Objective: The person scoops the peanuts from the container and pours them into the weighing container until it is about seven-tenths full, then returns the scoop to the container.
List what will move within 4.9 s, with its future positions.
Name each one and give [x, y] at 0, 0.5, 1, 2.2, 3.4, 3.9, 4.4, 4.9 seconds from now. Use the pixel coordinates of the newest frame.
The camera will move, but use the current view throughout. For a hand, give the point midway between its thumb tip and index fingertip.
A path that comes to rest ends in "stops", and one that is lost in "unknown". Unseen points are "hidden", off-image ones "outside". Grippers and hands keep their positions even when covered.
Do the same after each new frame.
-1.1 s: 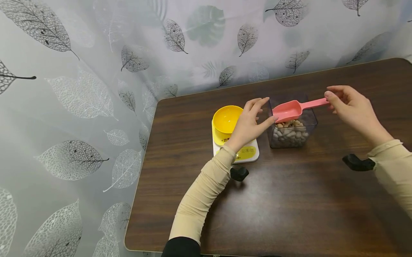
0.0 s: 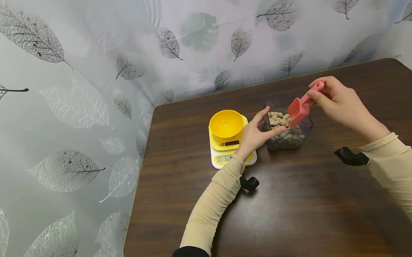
pink plastic scoop: [304, 104] [299, 110] [297, 110] [295, 109] [288, 113] [288, 112] [290, 113] [297, 114]
right hand: [312, 92] [307, 99] [307, 99] [309, 97] [302, 101] [303, 98] [306, 100] [315, 104]

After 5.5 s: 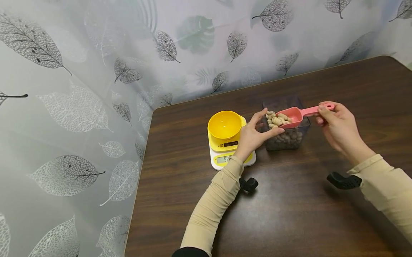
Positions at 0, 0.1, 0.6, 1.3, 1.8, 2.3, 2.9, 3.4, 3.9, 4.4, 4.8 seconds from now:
pink plastic scoop: [299, 114] [300, 114] [304, 115] [306, 113] [303, 103] [273, 93] [251, 105] [250, 109] [249, 109] [249, 109] [256, 95]
scoopful of peanuts: [280, 121] [280, 120] [282, 119] [284, 116] [279, 107] [250, 98] [234, 111] [233, 119] [224, 131] stops
left hand: [275, 119] [275, 119] [276, 119] [276, 118] [271, 112] [239, 104] [222, 123] [224, 127] [224, 127] [224, 127] [227, 116]
right hand: [321, 106] [323, 106] [326, 109] [329, 108] [326, 97] [295, 86] [270, 95] [264, 97] [263, 97] [264, 96] [274, 82]

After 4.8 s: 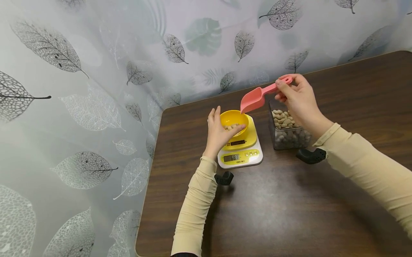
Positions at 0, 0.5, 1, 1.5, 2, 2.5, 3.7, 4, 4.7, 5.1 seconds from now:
pink plastic scoop: [263, 94] [302, 77] [304, 99] [299, 106] [299, 105] [296, 108] [297, 109] stops
left hand: [234, 115] [268, 105] [284, 112] stops
right hand: [280, 81] [323, 57] [312, 79] [301, 89] [307, 94] [298, 97] [307, 99] stops

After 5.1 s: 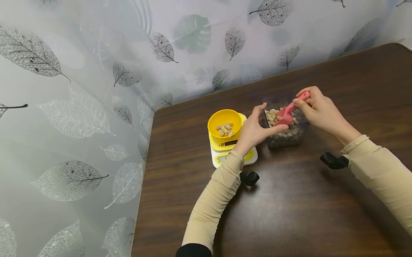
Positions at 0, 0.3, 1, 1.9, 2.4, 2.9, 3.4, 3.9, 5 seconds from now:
pink plastic scoop: [290, 111] [291, 110] [291, 110] [293, 111] [297, 110] [299, 110] [301, 107] [300, 108] [295, 92]
scoopful of peanuts: hidden hidden [277, 120] [278, 121] [279, 120] [279, 117] [278, 114] [278, 115] [271, 98]
left hand: [278, 114] [277, 114] [277, 114] [277, 114] [277, 113] [278, 114] [277, 114] [277, 114] [266, 101]
right hand: [299, 99] [301, 98] [304, 99] [308, 99] [314, 98] [318, 99] [321, 99] [319, 98] [314, 82]

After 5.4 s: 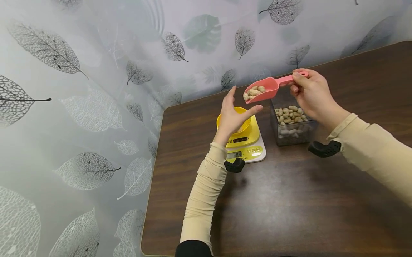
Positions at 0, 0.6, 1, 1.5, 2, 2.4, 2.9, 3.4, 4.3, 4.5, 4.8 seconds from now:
pink plastic scoop: [276, 84] [256, 97] [256, 101] [255, 102] [257, 101] [272, 83] [309, 76] [305, 93] [302, 100] [303, 100] [300, 102]
scoopful of peanuts: [254, 93] [239, 104] [242, 109] [236, 122] [235, 123] hidden hidden hidden hidden hidden hidden
left hand: [248, 95] [230, 113] [233, 119] [231, 121] [231, 120] [240, 106] [281, 99] [290, 106] unknown
right hand: [294, 73] [272, 85] [269, 88] [264, 89] [267, 86] [284, 64] [323, 54] [312, 78] [306, 88] stops

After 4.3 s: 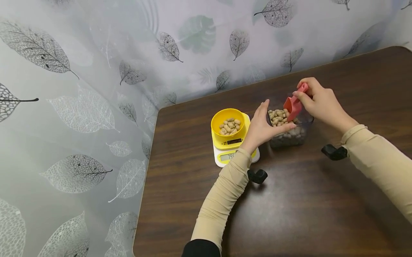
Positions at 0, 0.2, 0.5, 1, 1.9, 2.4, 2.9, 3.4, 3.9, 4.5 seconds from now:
pink plastic scoop: [295, 102] [296, 102] [293, 105] [296, 107] [293, 110] [292, 110] [294, 109] [297, 109] [299, 109] [304, 108]
right hand: [299, 91] [300, 90] [301, 91] [306, 95] [304, 97] [305, 97] [307, 96] [311, 95] [316, 95] [323, 95]

